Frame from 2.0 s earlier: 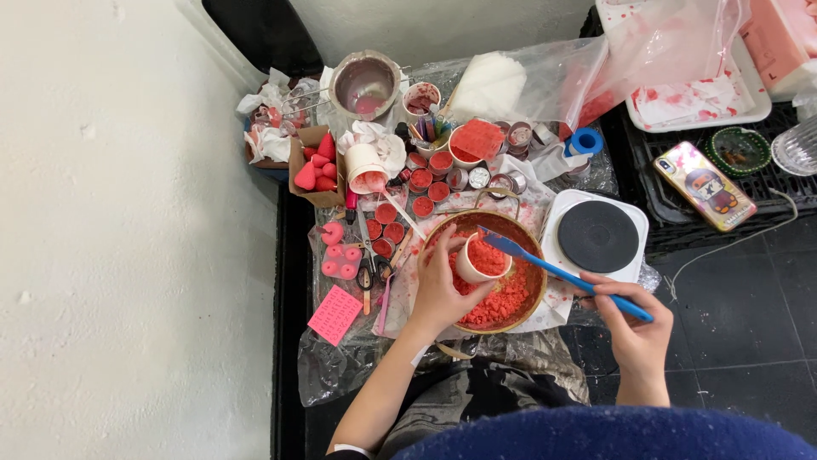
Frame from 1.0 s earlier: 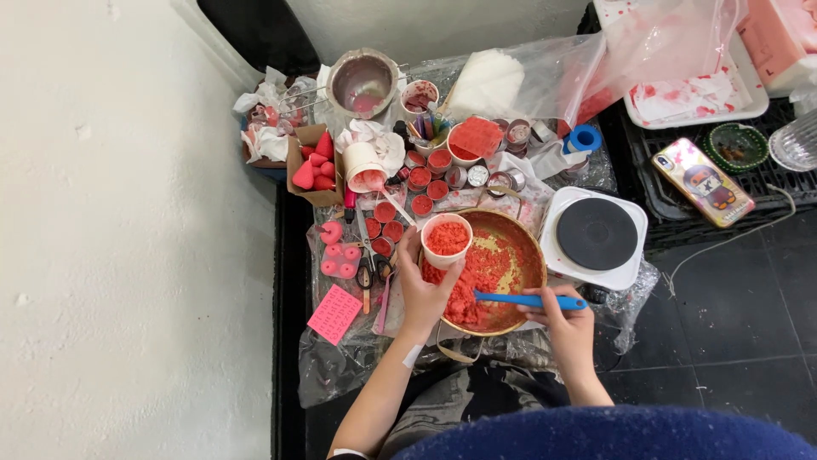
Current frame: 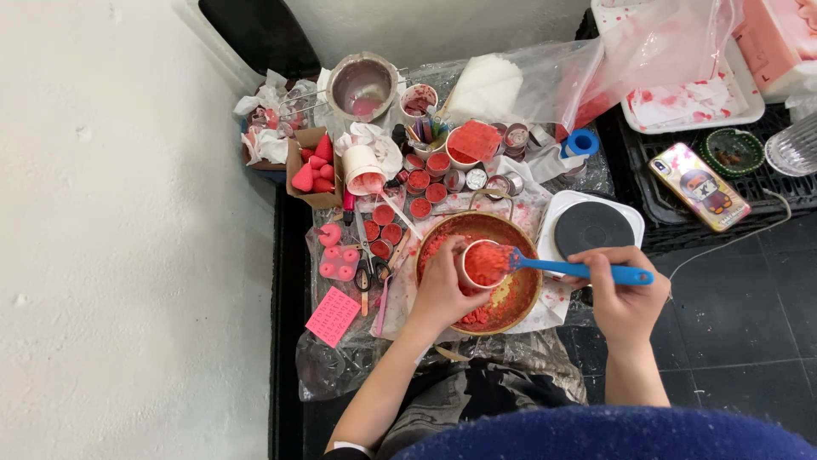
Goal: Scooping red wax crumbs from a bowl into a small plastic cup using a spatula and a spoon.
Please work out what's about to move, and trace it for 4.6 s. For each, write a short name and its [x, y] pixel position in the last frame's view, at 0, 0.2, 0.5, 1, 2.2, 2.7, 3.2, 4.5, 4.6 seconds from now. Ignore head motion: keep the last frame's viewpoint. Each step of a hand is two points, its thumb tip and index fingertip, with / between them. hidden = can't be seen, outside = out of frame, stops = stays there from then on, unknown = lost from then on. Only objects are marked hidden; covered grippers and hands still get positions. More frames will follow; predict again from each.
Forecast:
white cup of red wax crumbs: [483, 264] [480, 265] [450, 252] [419, 244] [464, 259] [454, 252] [433, 246] [477, 255] [477, 255]
blue silicone spatula: [571, 268] [564, 270] [588, 255] [495, 219] [537, 199] [574, 218] [508, 276] [555, 246] [566, 247]
left hand: [490, 294]/[459, 238] [492, 294]/[460, 238] [465, 275]/[427, 233] [436, 266]/[392, 227] [472, 285]/[437, 237] [467, 277]/[429, 234] [448, 266]/[405, 227] [487, 278]/[452, 226] [485, 279]/[452, 228]
right hand: [603, 251]/[592, 257] [591, 250]/[582, 257] [621, 242]/[611, 246] [506, 200]/[514, 194] [568, 156]/[586, 142] [603, 198]/[627, 195] [525, 262]/[543, 260] [581, 236]/[613, 233] [595, 240]/[629, 239]

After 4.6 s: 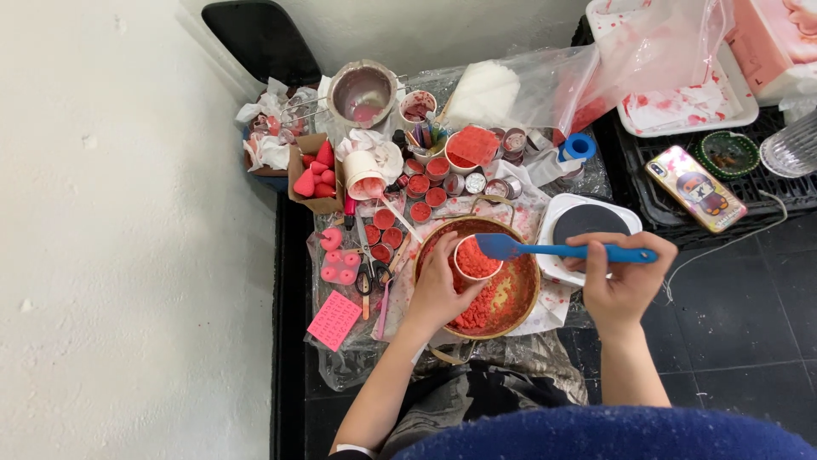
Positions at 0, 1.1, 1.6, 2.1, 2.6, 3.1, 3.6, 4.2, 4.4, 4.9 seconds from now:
white cup of red wax crumbs: [476, 259] [424, 244] [455, 255] [451, 254] [434, 253] [416, 242] [454, 258] [467, 260] [470, 265] [462, 284]
blue silicone spatula: [564, 250] [525, 285] [565, 245] [574, 233] [474, 229] [484, 235] [538, 197] [545, 205] [553, 214] [544, 218]
left hand: [485, 283]/[451, 232] [436, 266]/[392, 226] [463, 281]/[426, 233] [459, 280]/[422, 234] [446, 273]/[404, 234] [429, 262]/[385, 227] [463, 283]/[426, 230] [476, 285]/[437, 232] [475, 291]/[443, 236] [462, 312]/[435, 253]
right hand: [593, 243]/[626, 241] [555, 271]/[570, 270] [606, 230]/[628, 234] [611, 224]/[635, 231] [474, 208]/[483, 199] [490, 200]/[496, 194] [567, 153]/[578, 147] [568, 178]/[585, 170] [577, 188]/[594, 183] [569, 197]/[586, 190]

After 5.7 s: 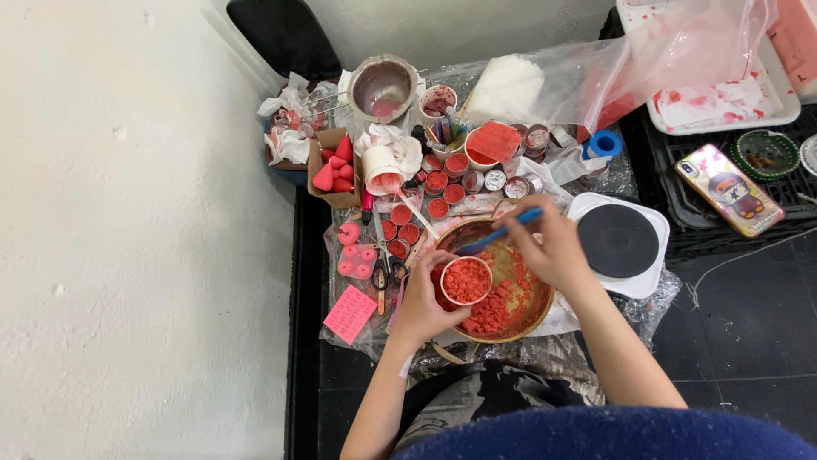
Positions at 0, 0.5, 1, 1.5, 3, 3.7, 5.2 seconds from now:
white cup of red wax crumbs: [466, 281] [474, 274] [450, 258] [447, 259] [486, 261] [484, 262] [459, 247]
blue silicone spatula: [495, 235] [516, 233] [511, 240] [513, 248] [571, 229] [572, 233] [520, 267]
left hand: [469, 308]/[441, 253] [476, 299]/[447, 247] [461, 281]/[425, 232] [462, 279]/[424, 231] [490, 288]/[468, 227] [485, 290]/[465, 229] [472, 269]/[428, 220]
right hand: [511, 220]/[520, 208] [536, 219]/[548, 204] [529, 222]/[527, 220] [530, 220]/[528, 224] [610, 211]/[613, 205] [610, 224]/[612, 218] [533, 245]/[552, 235]

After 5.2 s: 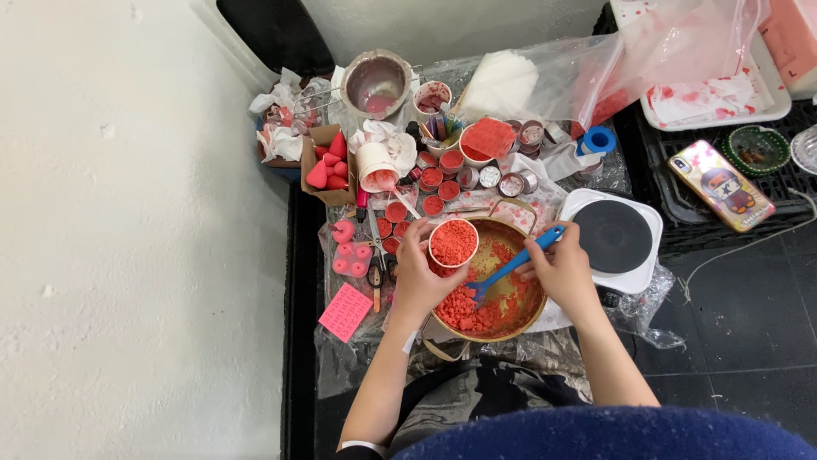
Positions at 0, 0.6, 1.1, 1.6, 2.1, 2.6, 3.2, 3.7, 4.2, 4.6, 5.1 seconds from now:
white cup of red wax crumbs: [453, 244] [456, 246] [480, 257] [448, 247] [438, 245] [448, 248] [482, 256] [467, 255] [469, 261] [473, 262] [487, 254]
blue silicone spatula: [514, 263] [562, 243] [564, 220] [528, 217] [492, 248] [532, 236] [562, 208] [561, 218] [528, 238] stops
left hand: [467, 266]/[423, 218] [468, 269]/[431, 219] [487, 284]/[457, 226] [457, 270]/[417, 221] [451, 267]/[410, 222] [458, 270]/[420, 223] [489, 281]/[458, 223] [479, 279]/[444, 223] [476, 288]/[446, 224] [465, 289]/[452, 231] [448, 273]/[446, 236]
right hand: [528, 242]/[547, 231] [600, 214]/[618, 206] [590, 205]/[623, 188] [553, 199]/[574, 186] [501, 217]/[516, 210] [560, 197]/[571, 188] [593, 184]/[621, 168] [593, 191]/[618, 182] [505, 261]/[504, 221] [487, 290]/[482, 238] [487, 279]/[501, 233]

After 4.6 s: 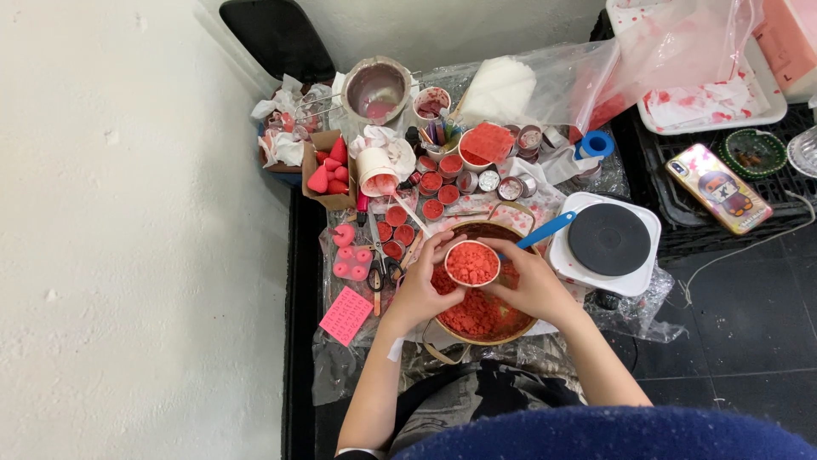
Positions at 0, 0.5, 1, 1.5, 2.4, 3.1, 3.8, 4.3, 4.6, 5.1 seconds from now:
white cup of red wax crumbs: [472, 264] [486, 257] [469, 268] [466, 266] [489, 263] [487, 269] [525, 236] [544, 196] [547, 189] [612, 157]
left hand: [464, 291]/[452, 234] [448, 275]/[445, 239] [482, 300]/[463, 251] [483, 294]/[463, 243] [481, 294]/[464, 245] [484, 298]/[467, 240] [460, 255]/[471, 235] [481, 237]/[484, 214] [494, 219]/[503, 189] [530, 192]/[540, 168]
right hand: [487, 292]/[482, 241] [486, 282]/[500, 236] [482, 296]/[489, 247] [496, 280]/[492, 252] [481, 288]/[505, 221] [483, 298]/[495, 233] [521, 263]/[529, 197] [539, 228]/[550, 158] [542, 220]/[552, 152] [598, 186]/[623, 121]

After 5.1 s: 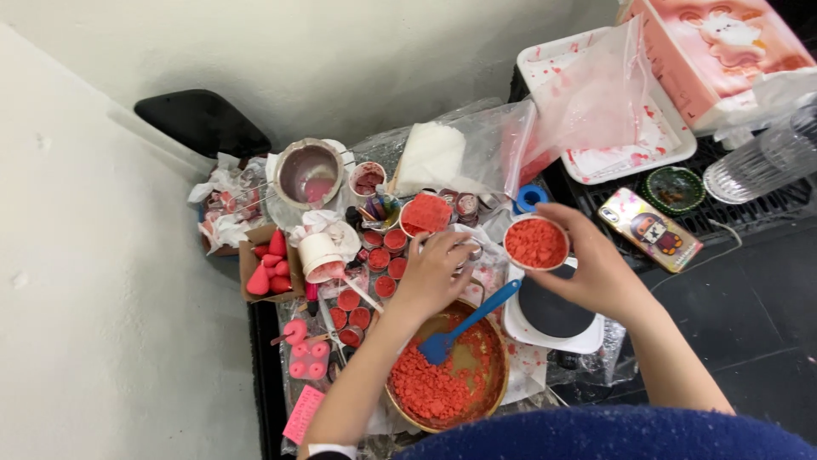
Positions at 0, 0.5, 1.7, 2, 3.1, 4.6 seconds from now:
white cup of red wax crumbs: [536, 244] [546, 201] [467, 159] [465, 161] [468, 157] [473, 161]
clear zip bag of white wax: [453, 155] [441, 133] [352, 115] [361, 118] [369, 132] [366, 164]
left hand: [469, 272]/[474, 248] [462, 171]/[452, 140] [383, 165]/[353, 131] [386, 154]/[355, 128] [331, 142]/[343, 118] [330, 128]/[304, 129]
right hand: [529, 275]/[538, 208] [537, 227]/[554, 166] [459, 179]/[467, 131] [460, 181]/[465, 134] [455, 184]/[469, 128] [447, 200]/[447, 195]

